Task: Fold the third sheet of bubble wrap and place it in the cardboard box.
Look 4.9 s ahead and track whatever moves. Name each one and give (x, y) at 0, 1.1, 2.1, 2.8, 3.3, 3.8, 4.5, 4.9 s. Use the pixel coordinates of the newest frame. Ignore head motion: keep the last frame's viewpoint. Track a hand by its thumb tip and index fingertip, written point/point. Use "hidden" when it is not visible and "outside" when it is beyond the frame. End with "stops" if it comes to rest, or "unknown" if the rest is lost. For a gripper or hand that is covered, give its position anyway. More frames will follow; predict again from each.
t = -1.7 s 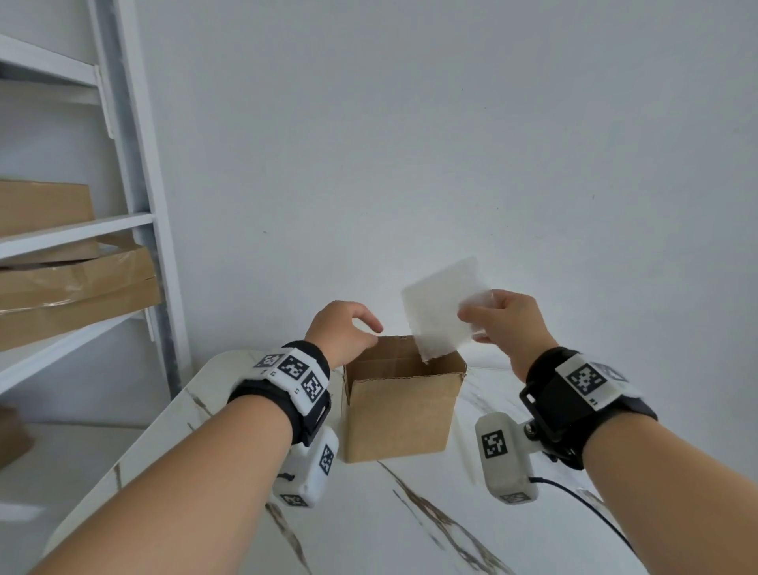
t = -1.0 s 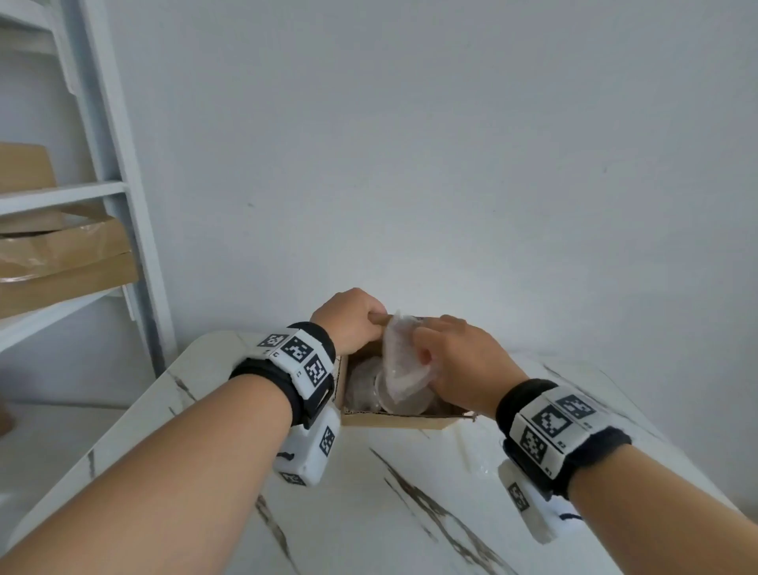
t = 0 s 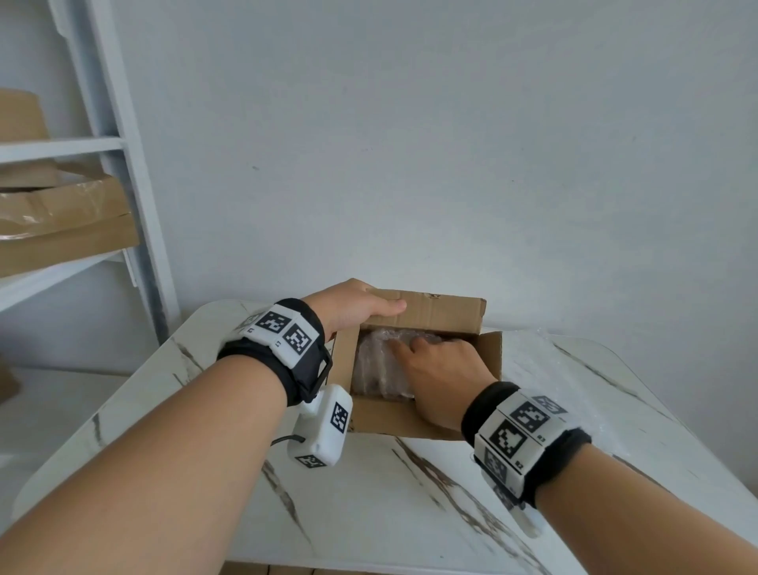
small cardboard box: (412, 368) (414, 354) (420, 363) (424, 359) (425, 357) (428, 343) stops
bubble wrap sheet: (386, 364) (390, 357) (391, 357) (399, 355) (392, 355) (412, 349) stops
left hand: (408, 303)/(376, 297) (407, 298)/(367, 287) (412, 301)/(378, 292) (417, 302)/(388, 291) (424, 309)/(399, 307) (417, 293)/(380, 283) (415, 301)/(384, 290) (415, 298)/(382, 293)
right hand: (406, 369)/(390, 339) (423, 374)/(417, 370) (396, 384)/(410, 359) (401, 371)/(405, 333) (403, 356)/(403, 338) (431, 359)/(416, 355) (449, 351)/(439, 332) (451, 330)/(453, 336)

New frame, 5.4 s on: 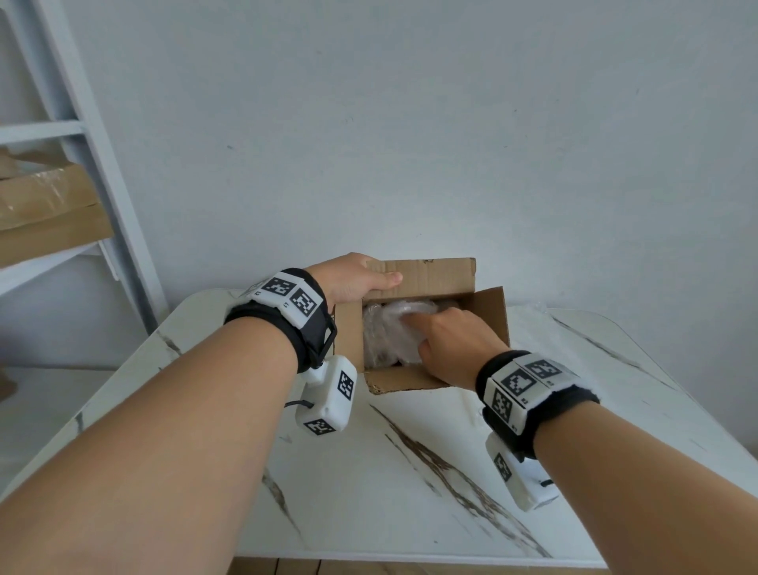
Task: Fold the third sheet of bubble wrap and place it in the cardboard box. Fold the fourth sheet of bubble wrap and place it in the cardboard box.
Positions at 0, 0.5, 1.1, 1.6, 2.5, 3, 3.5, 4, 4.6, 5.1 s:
small cardboard box: (417, 326) (417, 323) (418, 319) (396, 333) (397, 341) (400, 342) (396, 349) stops
bubble wrap sheet: (537, 337) (537, 337) (537, 337) (537, 337) (537, 337) (489, 378) (497, 250) (443, 231) (402, 268) (376, 106)
left hand: (402, 279)/(371, 273) (405, 273)/(369, 268) (402, 270)/(375, 271) (350, 289)/(347, 297) (338, 297)/(333, 251) (342, 297)/(353, 265) (401, 220)/(381, 191) (373, 197)/(369, 123) (349, 243)/(339, 205) (391, 176)/(385, 181)
right hand: (419, 332)/(399, 316) (422, 347)/(418, 359) (431, 311)/(427, 329) (444, 285)/(464, 312) (493, 272)/(478, 287) (475, 383)/(497, 368) (516, 249)/(515, 267) (459, 228)/(456, 237) (476, 237)/(471, 210) (445, 131)/(488, 94)

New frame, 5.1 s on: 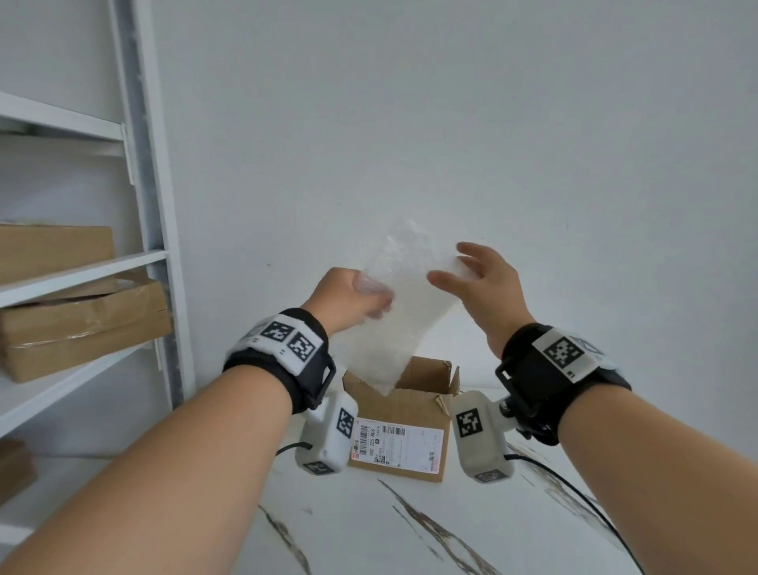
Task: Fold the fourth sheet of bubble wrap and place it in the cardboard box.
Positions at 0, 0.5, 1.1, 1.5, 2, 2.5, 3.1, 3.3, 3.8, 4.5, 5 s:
bubble wrap sheet: (397, 306) (398, 310) (407, 338) (402, 320) (419, 386) (384, 409) (380, 423) (375, 428) (377, 426) (374, 433) (386, 431)
left hand: (395, 296)/(390, 297) (370, 314)/(377, 312) (351, 316)/(371, 317) (383, 319)/(367, 279) (384, 417)/(381, 370) (380, 426)/(370, 357) (358, 389)/(351, 363) (365, 388)/(363, 390) (357, 386)/(360, 389) (357, 389)/(359, 398) (353, 392)/(353, 398)
right hand: (429, 272)/(455, 246) (434, 318)/(418, 307) (442, 326)/(424, 319) (424, 327)/(445, 295) (435, 361)/(422, 362) (403, 378)/(396, 371) (404, 418)/(403, 414) (408, 422)/(404, 424) (405, 441)/(387, 417) (394, 444)/(391, 425) (428, 442)/(425, 429)

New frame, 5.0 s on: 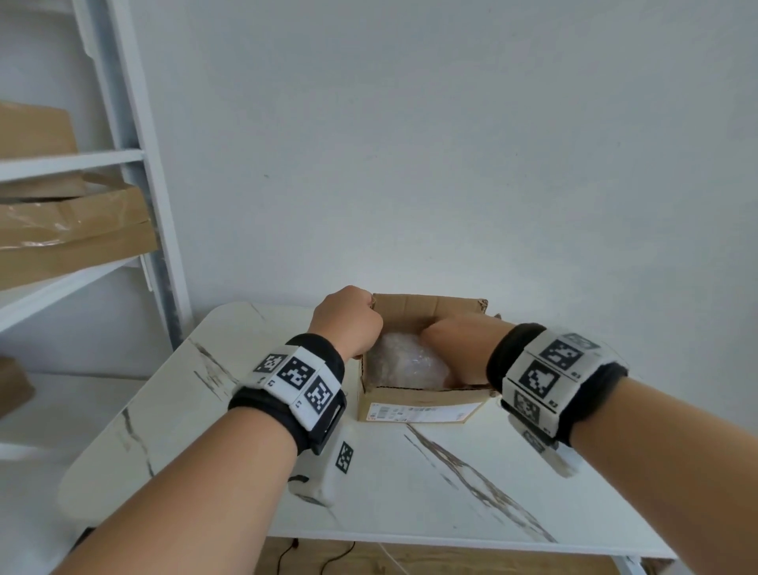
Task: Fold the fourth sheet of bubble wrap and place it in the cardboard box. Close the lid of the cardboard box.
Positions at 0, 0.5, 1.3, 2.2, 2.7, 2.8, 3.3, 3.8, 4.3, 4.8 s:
bubble wrap sheet: (405, 362) (399, 363) (389, 368) (408, 358) (430, 338) stops
left hand: (366, 320)/(366, 327) (366, 321)/(369, 329) (367, 315)/(369, 323) (365, 318)/(366, 325) (378, 291)/(362, 300) (382, 304)/(383, 310) (374, 339)/(400, 340) (357, 337)/(388, 337) (364, 371)/(396, 341) (399, 342)/(367, 313)
right hand: (447, 375)/(443, 362) (440, 353)/(429, 352) (406, 377)/(395, 345) (430, 375)/(443, 358) (464, 337)/(468, 319) (463, 337)/(470, 320) (462, 310)/(464, 341) (473, 306)/(457, 332) (474, 305)/(461, 341) (448, 332)/(488, 293)

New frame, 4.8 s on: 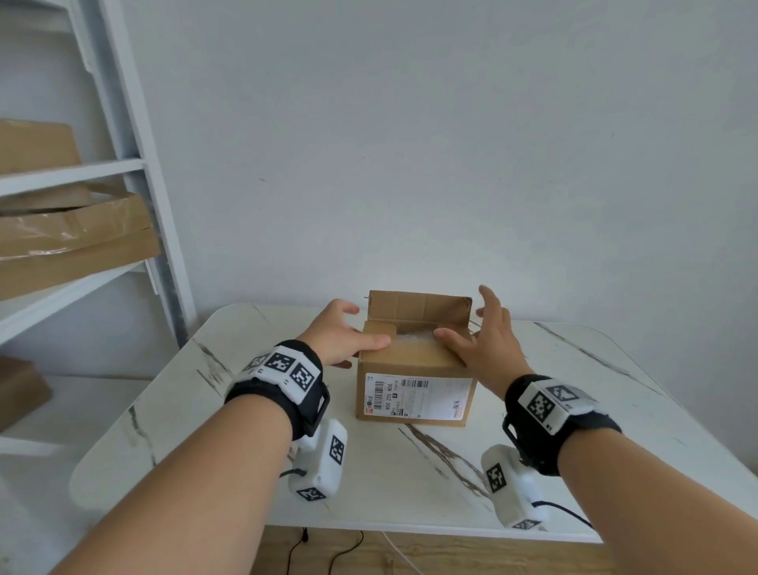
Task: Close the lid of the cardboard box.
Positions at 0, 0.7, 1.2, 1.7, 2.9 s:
small cardboard box: (416, 368) (414, 374) (416, 375) (415, 358) (417, 307)
left hand: (391, 338)/(361, 310) (385, 332)/(386, 331) (387, 343)/(392, 329) (387, 325)/(392, 312) (385, 277)/(398, 273)
right hand: (439, 327)/(479, 288) (445, 337)/(434, 327) (437, 357)/(441, 332) (454, 327)/(442, 314) (451, 283)/(439, 277)

